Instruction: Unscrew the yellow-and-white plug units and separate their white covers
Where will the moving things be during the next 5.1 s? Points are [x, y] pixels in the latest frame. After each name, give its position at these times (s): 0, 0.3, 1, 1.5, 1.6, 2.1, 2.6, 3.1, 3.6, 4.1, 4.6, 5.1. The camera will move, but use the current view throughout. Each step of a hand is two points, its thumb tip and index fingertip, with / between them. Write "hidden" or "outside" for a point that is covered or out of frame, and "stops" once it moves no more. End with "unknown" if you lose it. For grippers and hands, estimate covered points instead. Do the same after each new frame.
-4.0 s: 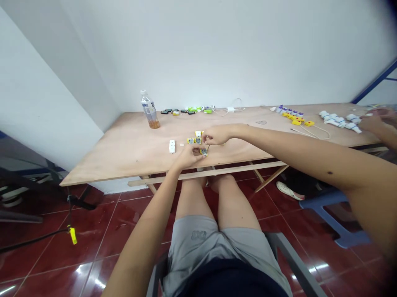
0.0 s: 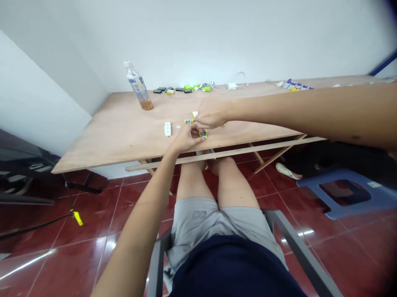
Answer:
small screwdriver: hidden [205, 126] [203, 126] [202, 125] [203, 125] [203, 125] [202, 125] [219, 113] [215, 128] [218, 128] [188, 112] [188, 127]
small white cord clamp: hidden hidden hidden hidden hidden hidden hidden hidden [200, 132] [177, 119] [175, 115] [176, 122]
left hand: [204, 138]/[203, 133] [204, 138]/[201, 135] [205, 138]/[198, 136] [205, 138]/[201, 133] [205, 139]/[201, 133] [205, 139]/[199, 135] [205, 139]/[202, 136] [203, 136]/[203, 139] [202, 135]/[202, 137] [180, 116]/[178, 121] [177, 115]/[176, 120] [177, 122]/[177, 126]

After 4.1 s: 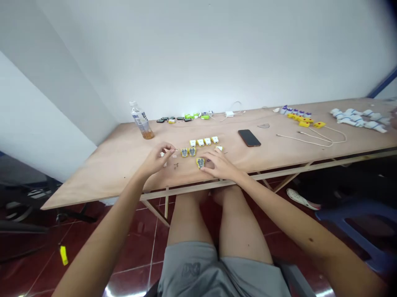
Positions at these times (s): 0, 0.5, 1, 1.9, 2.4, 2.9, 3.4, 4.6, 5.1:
yellow plug unit: [200, 163] [197, 162] [197, 162] [197, 162] [197, 162] [197, 162] [198, 164] [199, 150] [200, 150]
small screwdriver: [215, 158] [185, 143] [185, 159] [184, 165] [184, 165] [186, 150] [210, 160] [208, 153] [208, 155]
small white cord clamp: [174, 151] [172, 145] [171, 150] [172, 159] [171, 159] [171, 151] [167, 140] [176, 157] hidden
left hand: [176, 149]/[175, 152] [174, 147]/[174, 151] [174, 153]/[174, 157] [175, 166]/[176, 167] [174, 165]/[175, 164] [174, 156]/[173, 158] [169, 142]/[155, 146] [178, 163]/[163, 162] unknown
right hand: [203, 167]/[199, 159] [176, 148]/[174, 148] [177, 158]/[175, 157] [176, 164]/[179, 167] [176, 164]/[178, 166] [176, 150]/[181, 155] [202, 169]/[197, 163] [203, 154]/[199, 152] [203, 154]/[199, 152]

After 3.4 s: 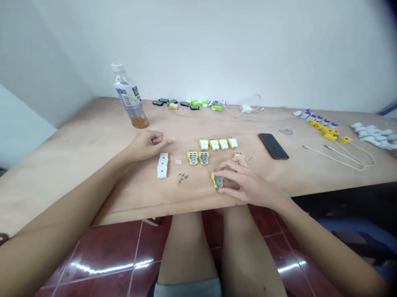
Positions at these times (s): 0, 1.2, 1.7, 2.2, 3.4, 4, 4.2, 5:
yellow plug unit: [218, 181] [217, 157] [218, 158] stops
yellow plug unit: [238, 157] hidden hidden hidden [235, 162] [214, 172] [216, 170] [217, 178]
white plug cover: [239, 156] hidden hidden hidden [235, 161] [212, 170] [215, 169] [215, 177]
small screwdriver: [234, 176] [227, 162] [226, 164] [227, 164] [248, 167] [235, 165] [228, 149] [232, 128]
small white cord clamp: [173, 139] [188, 173] hidden hidden hidden hidden hidden [181, 160]
left hand: [173, 139]/[151, 144] [188, 176]/[165, 174] unknown
right hand: [222, 188]/[215, 177] [220, 163]/[214, 158] [220, 163]/[214, 157] [220, 163]/[213, 157] [243, 165]/[234, 159] [221, 164]/[222, 165] [217, 151]/[221, 155] [224, 120]/[218, 136]

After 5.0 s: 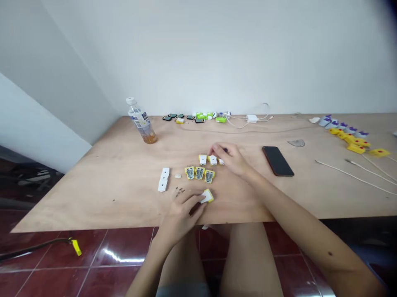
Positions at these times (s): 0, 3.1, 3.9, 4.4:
yellow plug unit: [208, 196] [218, 200] stops
white plug cover: [207, 195] [215, 197] stops
small screwdriver: [222, 150] [216, 191] stops
left hand: [203, 203]/[207, 199] [212, 202]/[200, 208] stops
right hand: [212, 145]/[210, 156] [209, 194]/[222, 198] [212, 191]/[211, 193] [212, 192]/[211, 192]

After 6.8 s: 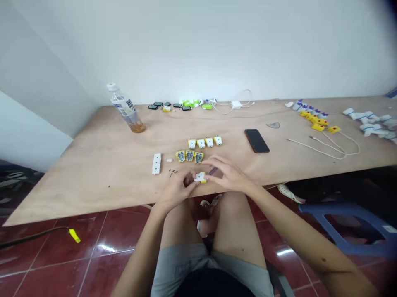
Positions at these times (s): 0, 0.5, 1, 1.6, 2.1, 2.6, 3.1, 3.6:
white plug cover: [200, 177] [198, 173] [155, 173] stops
small screwdriver: [214, 171] [213, 177] [214, 179] [216, 175] [225, 176] [214, 166] [213, 167] [208, 169]
left hand: [198, 181]/[196, 180] [199, 178]/[201, 171] [159, 177]/[151, 172] [177, 175]/[176, 172] [204, 180]/[206, 173] [205, 180]/[206, 173] [204, 180]/[206, 171] [206, 179]/[206, 177]
right hand: [206, 175]/[203, 167] [203, 183]/[199, 176] [208, 179]/[196, 171] [211, 175]/[200, 165] [216, 170]/[208, 169] [220, 153]/[210, 166] [219, 153]/[209, 168] [202, 154]/[211, 173]

